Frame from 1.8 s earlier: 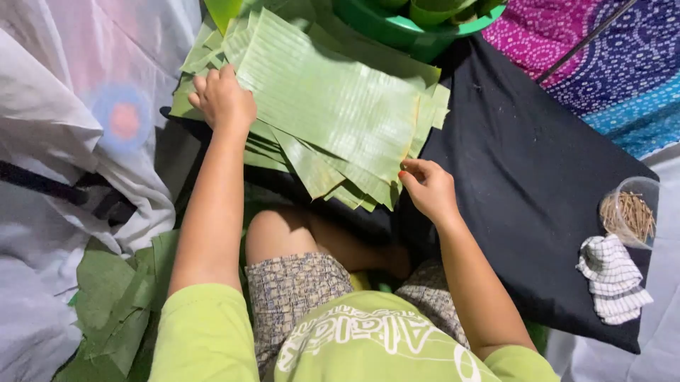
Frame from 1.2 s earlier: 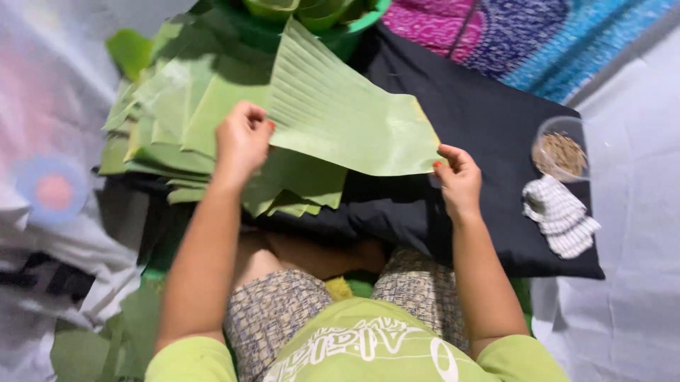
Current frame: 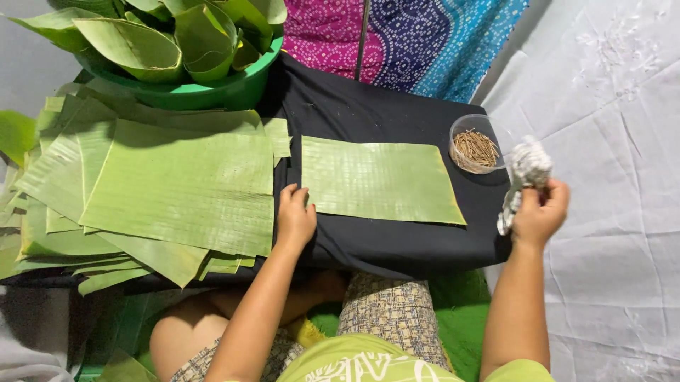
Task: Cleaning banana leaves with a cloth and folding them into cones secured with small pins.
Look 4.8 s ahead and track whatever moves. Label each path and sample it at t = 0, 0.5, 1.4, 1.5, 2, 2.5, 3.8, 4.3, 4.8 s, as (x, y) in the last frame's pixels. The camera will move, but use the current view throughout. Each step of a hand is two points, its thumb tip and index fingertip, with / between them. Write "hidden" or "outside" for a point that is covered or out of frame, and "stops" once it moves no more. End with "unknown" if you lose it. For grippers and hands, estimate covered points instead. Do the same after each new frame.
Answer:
white checkered cloth: (525, 178) (323, 190) (394, 182) (418, 183) (404, 153) (322, 189) (325, 171) (371, 154) (433, 159)
left hand: (310, 206)/(305, 190) (312, 219)/(308, 218) (316, 223)/(309, 208) (315, 223)/(309, 208) (317, 222)/(319, 206) (318, 224)/(317, 213) (320, 221)/(319, 205) stops
right hand: (530, 189)/(538, 182) (319, 209)/(314, 184) (374, 191)/(367, 176) (399, 190)/(393, 176) (406, 164)/(401, 149) (312, 201)/(303, 188) (309, 181)/(302, 159) (355, 161)/(351, 140) (419, 159)/(420, 145)

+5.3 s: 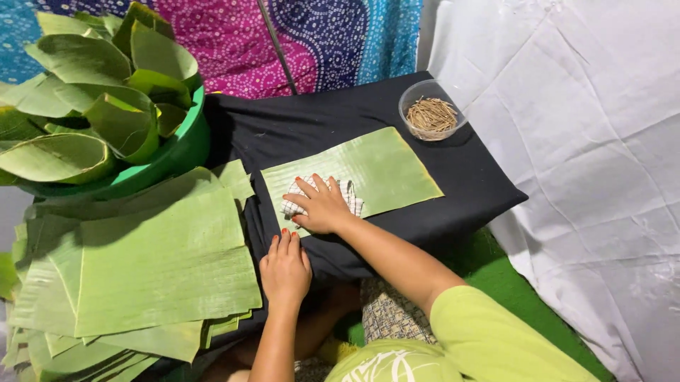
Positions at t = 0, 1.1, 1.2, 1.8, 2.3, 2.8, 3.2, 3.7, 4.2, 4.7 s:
rectangular banana leaf sheet: (351, 178) (351, 178) (351, 178) (351, 178) (351, 178) (351, 178) (351, 178) (338, 181) (340, 175) (329, 176)
white checkered cloth: (317, 198) (295, 216) (313, 209) (404, 180) (292, 212) (402, 172) (455, 174) (469, 170) stops
left hand: (303, 251)/(295, 234) (304, 252)/(298, 242) (306, 252)/(297, 237) (307, 253)/(298, 236) (307, 249)/(295, 233) (304, 247)/(294, 232) (285, 238)/(287, 222) (280, 225)/(280, 220) (262, 201)/(266, 195) (258, 203)/(260, 196)
right hand: (295, 219)/(289, 198) (291, 232)/(281, 214) (308, 223)/(297, 205) (406, 177)/(394, 163) (297, 219)/(280, 204) (398, 178)/(386, 160) (447, 173)/(435, 153) (409, 199)/(398, 187) (428, 195)/(435, 164) (427, 183)/(420, 174)

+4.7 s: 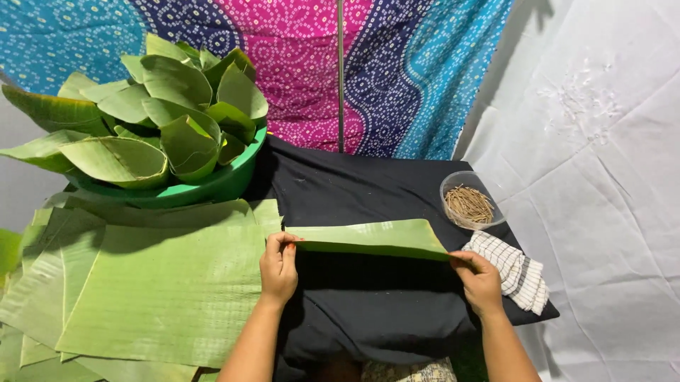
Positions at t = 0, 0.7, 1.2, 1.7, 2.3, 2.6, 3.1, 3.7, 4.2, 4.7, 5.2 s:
white checkered cloth: (510, 271) (510, 271) (496, 267) (498, 236) (327, 264) (323, 240) (328, 242) (367, 214) (396, 233) (333, 270) (423, 255)
left hand: (290, 246)/(295, 239) (305, 259)/(306, 252) (300, 262)/(293, 244) (298, 259)/(298, 242) (299, 257)/(302, 249) (308, 261)/(305, 248) (310, 268)/(311, 252) (307, 268)/(309, 250) (306, 269)/(308, 250) (313, 268)/(312, 250) (312, 271)/(311, 251)
right hand: (456, 266)/(451, 255) (444, 198)/(451, 188) (466, 263)/(475, 240) (521, 246)/(527, 231) (318, 279)/(306, 260) (314, 250)/(305, 238) (324, 253)/(320, 232) (376, 210)/(379, 199) (384, 240)/(389, 220) (325, 285)/(319, 256) (407, 261)/(415, 241)

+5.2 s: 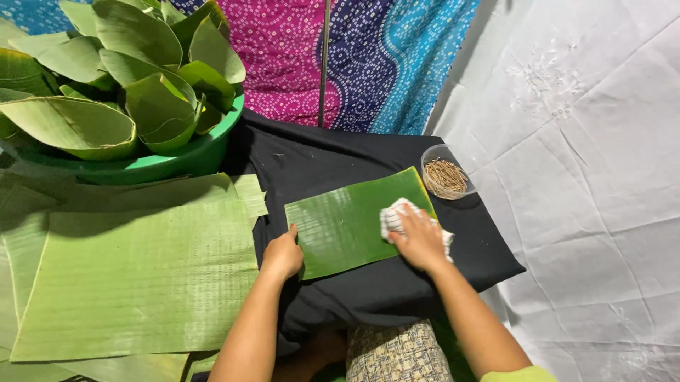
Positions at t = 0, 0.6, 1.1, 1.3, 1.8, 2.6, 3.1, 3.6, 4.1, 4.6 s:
rectangular banana leaf sheet: (359, 224) (359, 224) (359, 224) (367, 226) (364, 212) (341, 171) (341, 156) (341, 162) (343, 173) (342, 154)
white checkered cloth: (409, 226) (314, 216) (403, 187) (408, 205) (476, 247) stops
left hand: (296, 248)/(293, 228) (295, 249)/(292, 233) (293, 249)/(288, 229) (291, 247)/(278, 226) (280, 232)/(284, 215) (264, 202)/(265, 187) (265, 196)/(263, 181) (265, 199)/(263, 185) (272, 210)/(275, 181) (255, 177)/(262, 181)
right hand: (391, 234)/(397, 214) (305, 229)/(295, 211) (389, 194)/(388, 178) (415, 211)/(402, 193) (424, 215)/(430, 194) (398, 180)/(401, 153) (400, 176)/(409, 152) (397, 181)/(398, 156) (412, 179)/(397, 156) (407, 169)/(430, 144)

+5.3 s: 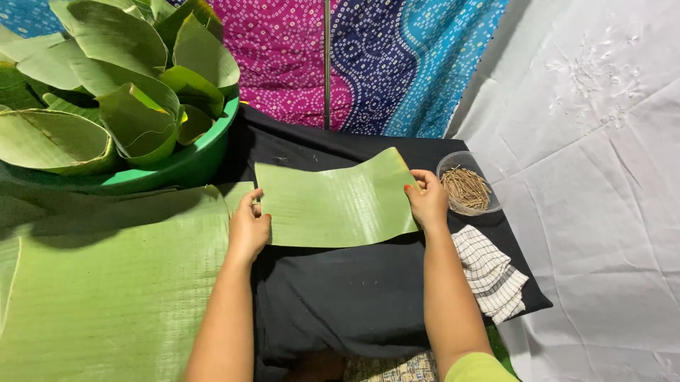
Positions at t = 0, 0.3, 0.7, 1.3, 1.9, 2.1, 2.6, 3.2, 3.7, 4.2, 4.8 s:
rectangular banana leaf sheet: (337, 204) (334, 197) (315, 201) (340, 233) (348, 172) (337, 179) (327, 179) (331, 194) (351, 220) (358, 215) (329, 199)
left hand: (268, 220)/(260, 196) (261, 195)/(258, 189) (296, 211)/(283, 198) (307, 228)/(307, 200) (302, 217)/(294, 191) (286, 217)/(283, 197) (301, 203)/(285, 200) (285, 210)/(296, 175) (307, 213)/(334, 193) (331, 241)/(329, 222) (279, 212)/(293, 194)
right hand: (406, 188)/(413, 173) (404, 193)/(414, 171) (376, 230)/(362, 187) (388, 191)/(383, 183) (408, 174)/(406, 167) (424, 173)/(423, 166) (389, 199)/(395, 170) (387, 228)/(375, 213) (357, 214)/(349, 213) (368, 202)/(366, 193) (360, 221)/(363, 231)

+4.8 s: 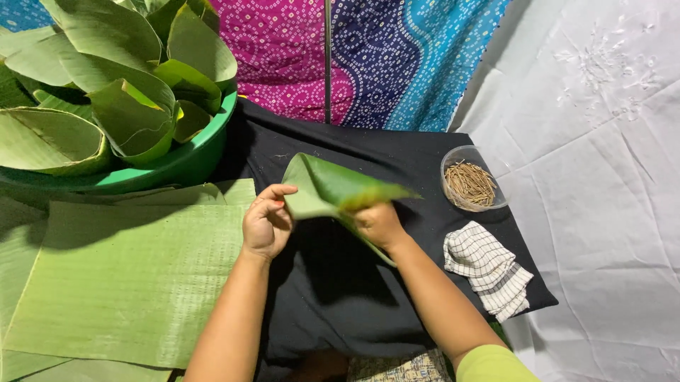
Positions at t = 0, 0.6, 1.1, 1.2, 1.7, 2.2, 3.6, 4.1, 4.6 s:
rectangular banana leaf sheet: (329, 194) (337, 214) (341, 218) (341, 219) (351, 213) (356, 196) (365, 224) (365, 215) (345, 185)
left hand: (278, 208)/(292, 190) (307, 205)/(282, 186) (295, 225)/(325, 198) (291, 222)/(323, 199) (319, 221)/(309, 198) (291, 193)/(306, 182) (323, 289)/(343, 243) (331, 272)/(348, 234) (334, 244)/(339, 207)
right hand: (360, 217)/(363, 227) (352, 216)/(341, 206) (413, 165)/(363, 181) (433, 163)/(377, 176) (388, 184)/(388, 173) (373, 203)/(372, 195) (387, 239)/(373, 232) (372, 228)/(367, 223) (343, 225)/(366, 164)

